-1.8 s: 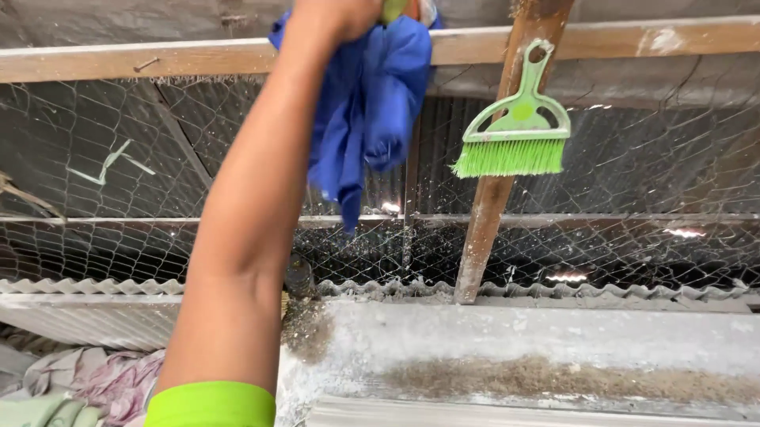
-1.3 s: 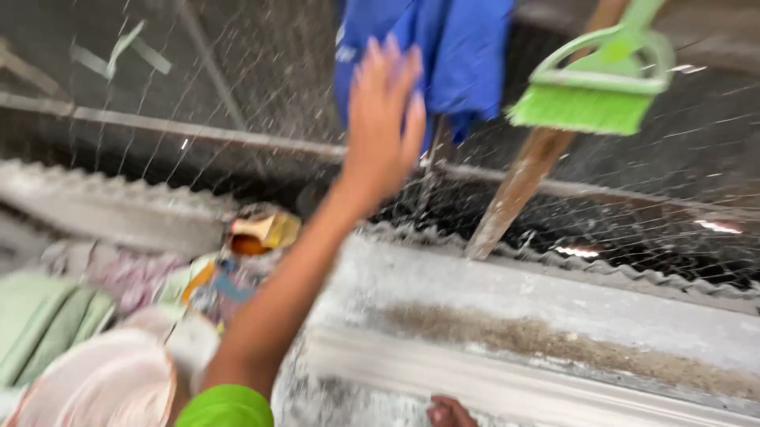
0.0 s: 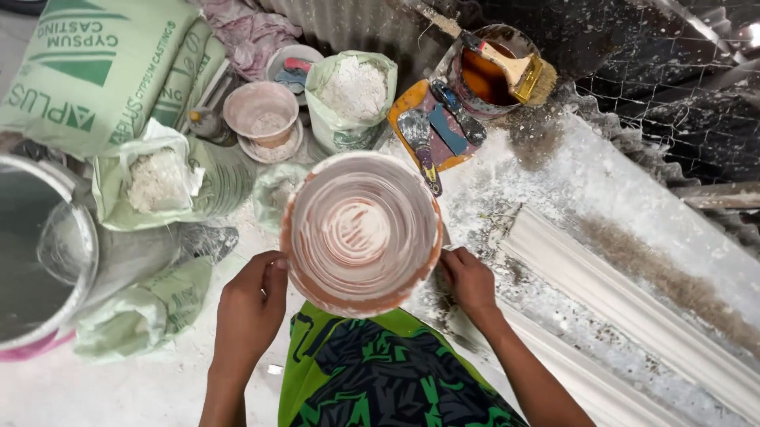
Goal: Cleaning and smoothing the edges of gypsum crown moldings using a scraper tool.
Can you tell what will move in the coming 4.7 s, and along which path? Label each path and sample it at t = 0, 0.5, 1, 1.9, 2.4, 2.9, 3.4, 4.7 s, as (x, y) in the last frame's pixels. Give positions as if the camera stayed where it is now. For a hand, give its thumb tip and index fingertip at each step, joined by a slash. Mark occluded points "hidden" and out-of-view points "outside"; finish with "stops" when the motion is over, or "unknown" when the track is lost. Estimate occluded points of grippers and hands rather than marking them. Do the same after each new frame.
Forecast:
large plaster-coated orange mixing bucket: (362, 234) (332, 206) (326, 197) (280, 117) (307, 40) (353, 55) (361, 79) (361, 79)
small plaster-covered rectangular pad: (458, 241) (449, 221) (356, 198) (366, 92) stops
metal scraper with purple and yellow handle: (420, 148) (420, 148) (420, 148) (420, 148) (420, 148) (420, 148) (420, 148) (388, 232)
left hand: (286, 264)/(284, 258) (283, 243)/(277, 264) (296, 244)/(290, 255) (234, 173)/(237, 179) (294, 61)/(287, 67) (334, 107)/(338, 113) (337, 172)/(332, 159) (378, 241)/(371, 212)
right hand: (443, 263)/(443, 254) (475, 253)/(467, 245) (407, 251)/(406, 242) (371, 197)/(376, 195) (378, 221)/(379, 222) (405, 222)/(411, 221) (407, 198)/(421, 174) (400, 242)/(394, 236)

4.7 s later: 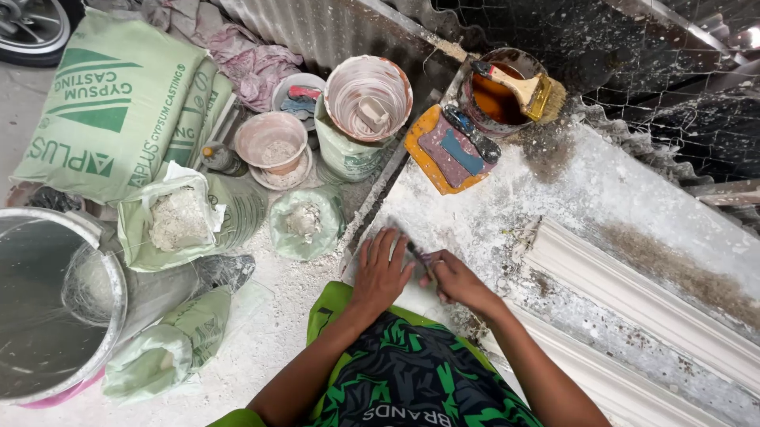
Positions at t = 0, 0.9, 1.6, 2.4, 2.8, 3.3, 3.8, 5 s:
metal scraper with purple and yellow handle: (418, 255) (400, 247) (331, 281) (369, 254) (399, 297) (424, 325) (437, 317) (366, 267)
left hand: (410, 266)/(402, 238) (400, 285)/(390, 258) (333, 287)/(322, 285) (376, 259)/(367, 253) (375, 314)/(381, 291) (387, 340)/(410, 332) (402, 336)/(425, 323) (361, 271)/(367, 263)
right hand: (432, 265)/(425, 259) (411, 282)/(412, 291) (404, 292)/(406, 267) (450, 327)/(460, 308) (450, 332)/(457, 314) (460, 334)/(460, 313) (463, 335)/(467, 313) (452, 318)/(451, 304)

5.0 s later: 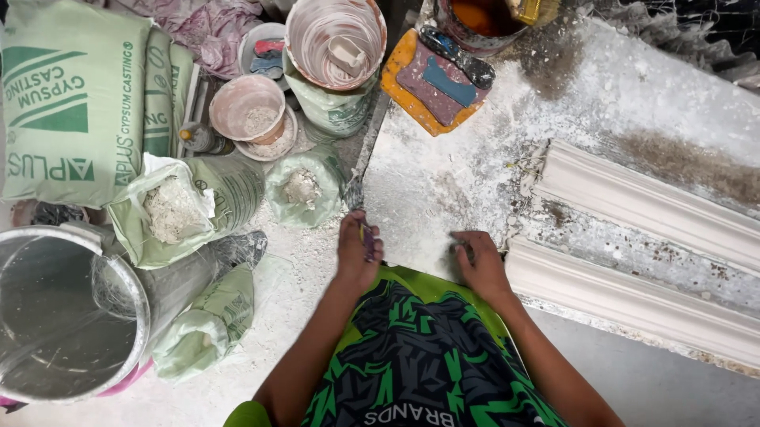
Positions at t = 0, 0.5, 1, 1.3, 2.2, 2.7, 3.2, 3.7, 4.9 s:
metal scraper with purple and yellow handle: (360, 216) (348, 208) (346, 187) (424, 232) (426, 227) (387, 218) (422, 209) (449, 267) (478, 287)
left hand: (356, 221)/(360, 212) (351, 230)/(345, 211) (350, 225)/(334, 195) (408, 255)/(403, 234) (414, 260)/(410, 247) (378, 248)/(371, 240) (410, 233)/(404, 218) (459, 298)/(444, 280) (474, 315)/(469, 303)
right hand: (459, 249)/(455, 235) (470, 249)/(468, 236) (432, 264)/(464, 235) (469, 257)/(483, 237) (485, 252)/(484, 246) (482, 247)/(478, 239) (497, 254)/(507, 260) (572, 268)/(565, 266) (497, 271)/(481, 269)

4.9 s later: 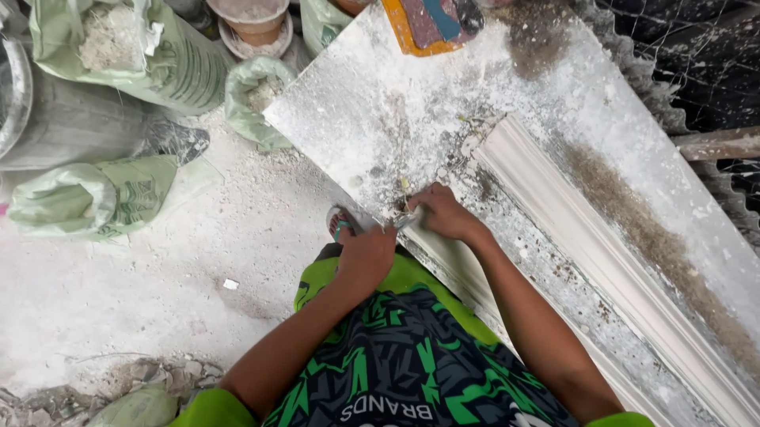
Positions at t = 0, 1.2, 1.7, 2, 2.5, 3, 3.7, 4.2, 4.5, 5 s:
metal scraper with purple and yellow handle: (401, 221) (415, 218) (418, 214) (422, 215) (410, 219) (434, 202) (409, 219) (435, 174) (389, 198) (410, 198)
left hand: (385, 244)/(386, 233) (403, 240)/(399, 241) (400, 235)/(396, 235) (409, 230)/(403, 232) (396, 235)/(387, 233) (419, 220)/(412, 223) (432, 211)/(430, 207) (426, 193)/(413, 197) (371, 222)/(384, 200) (391, 218)/(408, 201)
right hand: (426, 221)/(413, 214) (434, 212)/(440, 209) (441, 208)/(444, 205) (441, 209)/(444, 205) (444, 209)/(448, 208) (448, 216)/(451, 215) stops

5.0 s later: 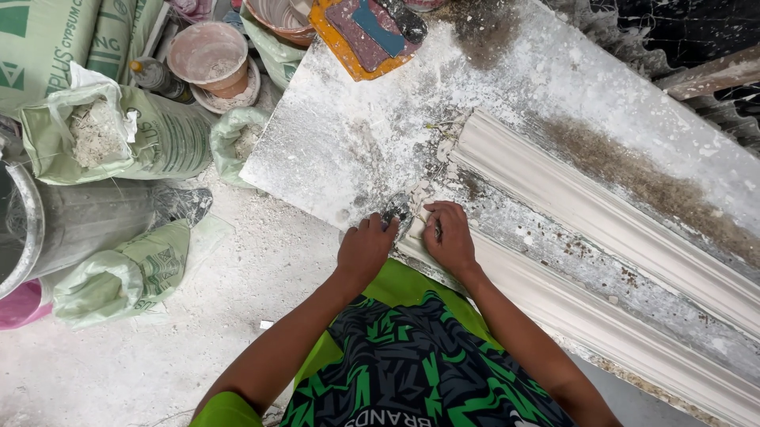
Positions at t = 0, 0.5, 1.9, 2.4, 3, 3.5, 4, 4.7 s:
metal scraper with purple and yellow handle: (391, 217) (384, 206) (407, 188) (426, 185) (380, 175) (252, 164) (265, 176) (303, 140)
left hand: (378, 241)/(390, 221) (374, 234)/(388, 208) (396, 206)/(411, 193) (424, 204)/(426, 195) (377, 195)/(362, 173) (244, 160)/(236, 148) (261, 182)/(257, 170) (307, 165)/(289, 148)
right hand: (429, 223)/(433, 222) (430, 221)/(434, 220) (437, 196)/(442, 162) (448, 182)/(450, 165) (418, 176)/(412, 159) (405, 221)/(395, 215) (437, 242)/(427, 238) (424, 256)/(413, 253)

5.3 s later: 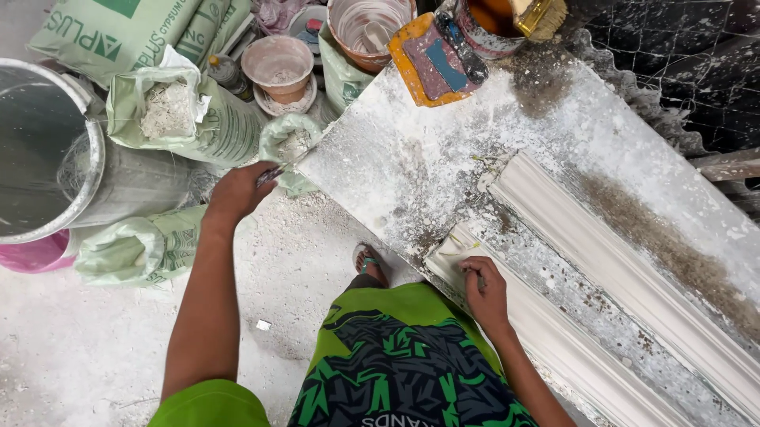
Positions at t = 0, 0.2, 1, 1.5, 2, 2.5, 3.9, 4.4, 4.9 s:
metal scraper with purple and yellow handle: (279, 170) (326, 131) (353, 168) (496, 232) (591, 305) (588, 310) (576, 314) (566, 308) (513, 255)
left hand: (274, 182)/(273, 165) (319, 151)/(319, 134) (347, 175)/(355, 171) (505, 263)/(474, 228) (582, 337)/(577, 308) (590, 332)/(578, 311) (556, 308)/(558, 292) (540, 302)/(545, 290) (496, 254)/(500, 246)
right hand: (471, 270)/(463, 265) (466, 269)/(457, 264) (507, 290)/(498, 284) (559, 321)/(556, 328) (597, 336)/(594, 329) (579, 346)/(599, 306) (585, 330)/(574, 304) (576, 327)/(564, 302) (529, 278)/(520, 256)

